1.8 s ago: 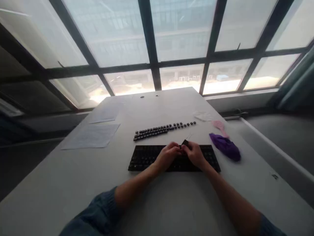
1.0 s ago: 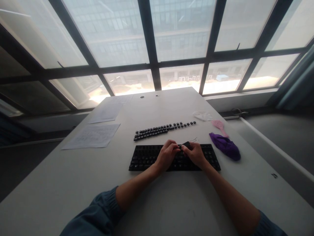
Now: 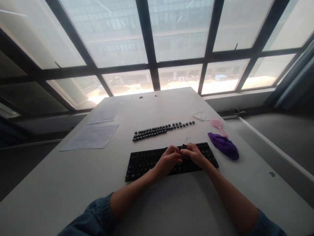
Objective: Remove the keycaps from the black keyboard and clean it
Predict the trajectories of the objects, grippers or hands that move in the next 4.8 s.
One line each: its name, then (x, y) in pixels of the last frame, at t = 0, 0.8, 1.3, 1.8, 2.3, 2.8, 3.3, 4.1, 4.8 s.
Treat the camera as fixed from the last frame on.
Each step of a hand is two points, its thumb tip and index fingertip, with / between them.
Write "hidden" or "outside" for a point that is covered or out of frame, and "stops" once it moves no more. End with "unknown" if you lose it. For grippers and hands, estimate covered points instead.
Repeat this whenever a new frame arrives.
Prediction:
wire keycap puller with black handle: (184, 146) (183, 147) (185, 143) (186, 142) (185, 143) (185, 142) (192, 140) stops
black keycap: hidden (176, 149) (178, 150) (168, 133) stops
left hand: (182, 160)/(182, 160) (176, 153)/(176, 145) (178, 154)/(180, 151) (168, 134)/(169, 133) (168, 131)/(168, 130) (167, 129)/(167, 127) (164, 132)/(165, 130) stops
right hand: (181, 151)/(185, 158) (180, 149)/(178, 152) (181, 146)/(181, 151) (182, 144)/(181, 149) (181, 145)/(180, 150) (182, 144)/(180, 150) (188, 139)/(186, 144) stops

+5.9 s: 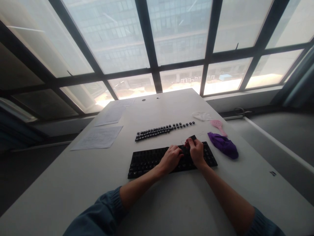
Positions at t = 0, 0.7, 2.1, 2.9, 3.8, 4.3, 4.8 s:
wire keycap puller with black handle: (192, 138) (192, 139) (192, 138) (192, 138) (191, 138) (197, 135) (201, 137)
black keycap: hidden (180, 149) (172, 130) (166, 127) (173, 131) stops
left hand: (182, 155)/(183, 155) (181, 151)/(181, 150) (173, 131)/(172, 132) (167, 127)/(168, 126) (173, 130)/(173, 131) (178, 137)/(178, 137) (186, 156)/(186, 153)
right hand: (189, 137)/(187, 142) (190, 137)/(188, 142) (189, 137)/(186, 141) (188, 137)/(186, 142) (188, 137)/(186, 142) (194, 135)/(191, 139) (198, 137)/(196, 141)

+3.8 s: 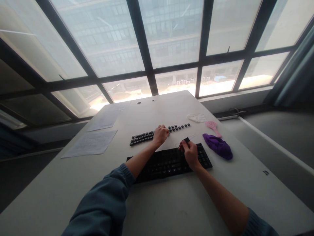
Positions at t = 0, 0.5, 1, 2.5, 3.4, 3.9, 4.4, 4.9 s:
black keyboard: (166, 163) (166, 163) (163, 166) (160, 166) stops
wire keycap puller with black handle: (186, 141) (191, 138) (196, 140) (190, 140) stops
black keycap: hidden hidden hidden hidden hidden hidden (176, 149) (176, 130)
left hand: (168, 133)/(169, 134) (173, 140)/(173, 140) (182, 160)/(182, 156) (173, 133)/(172, 132) (174, 140)/(174, 140) (179, 159)/(180, 157) (176, 152)/(178, 150) (176, 130)/(175, 131)
right hand: (183, 140)/(181, 145) (189, 137)/(186, 142) (192, 139)/(191, 144) (186, 140)/(185, 145) stops

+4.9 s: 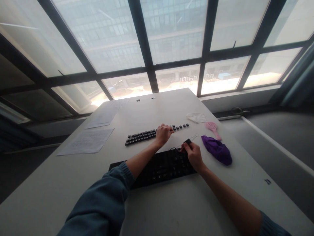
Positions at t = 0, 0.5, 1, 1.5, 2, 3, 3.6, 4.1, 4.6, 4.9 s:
wire keycap puller with black handle: (188, 142) (188, 142) (189, 142) (189, 142) (189, 141) (190, 142) (192, 140) (192, 140) (192, 140) (199, 138)
black keycap: hidden hidden hidden hidden hidden (176, 156) (172, 130) (176, 132) stops
left hand: (174, 131)/(173, 132) (173, 132)/(172, 133) (175, 144)/(174, 142) (178, 161)/(178, 159) (177, 159)/(178, 160) (178, 160)/(179, 161) (173, 133)/(173, 130) (177, 132)/(176, 132) (177, 132)/(176, 131) (179, 139)/(178, 138)
right hand: (184, 143)/(182, 148) (184, 143)/(182, 147) (185, 142)/(182, 147) (185, 142)/(183, 147) (186, 142)/(183, 147) (186, 141)/(185, 146) (188, 140)/(186, 144) (188, 139)/(186, 144) (189, 139)/(186, 144) (197, 136)/(196, 140)

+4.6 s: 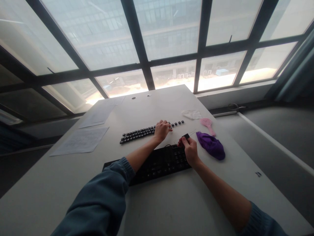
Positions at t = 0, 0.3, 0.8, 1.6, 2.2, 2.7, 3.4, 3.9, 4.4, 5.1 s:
wire keycap puller with black handle: (186, 137) (192, 135) (193, 139) (191, 139) (183, 143) (175, 146) (175, 149) (174, 148) (178, 148) (181, 144)
left hand: (171, 129)/(171, 128) (173, 136)/(172, 135) (179, 157)/(177, 154) (176, 155)/(177, 155) (175, 157)/(175, 152) (175, 160)/(174, 154) (175, 159)/(174, 154) (175, 157)/(174, 155) (176, 156)/(175, 155) (175, 155)/(177, 149)
right hand: (182, 136)/(180, 141) (191, 133)/(190, 136) (189, 138)/(188, 141) (189, 138)/(187, 142) (178, 146)/(179, 150) (174, 149)/(174, 153) (175, 153)/(173, 156) (175, 151)/(174, 154) (174, 151)/(174, 151) (176, 146)/(177, 150)

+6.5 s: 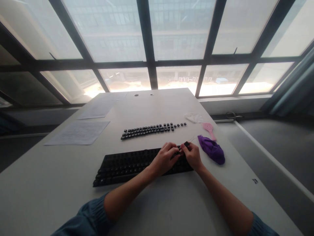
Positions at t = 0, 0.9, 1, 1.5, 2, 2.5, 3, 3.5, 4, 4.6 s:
wire keycap puller with black handle: (187, 144) (186, 144) (187, 144) (187, 143) (190, 142) (191, 143) (188, 144) (184, 147) (182, 148) (187, 146)
black keycap: (180, 151) (177, 127) stops
left hand: (179, 156)/(181, 154) (177, 129)/(178, 128) (177, 129)/(178, 128) (175, 128)/(175, 127) (171, 130)/(170, 127) (173, 130)/(170, 126) (175, 154)/(175, 153) (175, 158)/(177, 157) (180, 157)/(180, 155) (181, 153)/(182, 152)
right hand: (181, 145)/(182, 149) (182, 144)/(182, 149) (181, 144)/(182, 149) (182, 143)/(182, 148) (185, 142)/(185, 147) (186, 142)/(185, 147) (184, 146)/(184, 148) (181, 150)/(180, 151) (179, 152)/(180, 156) (183, 147)/(183, 151)

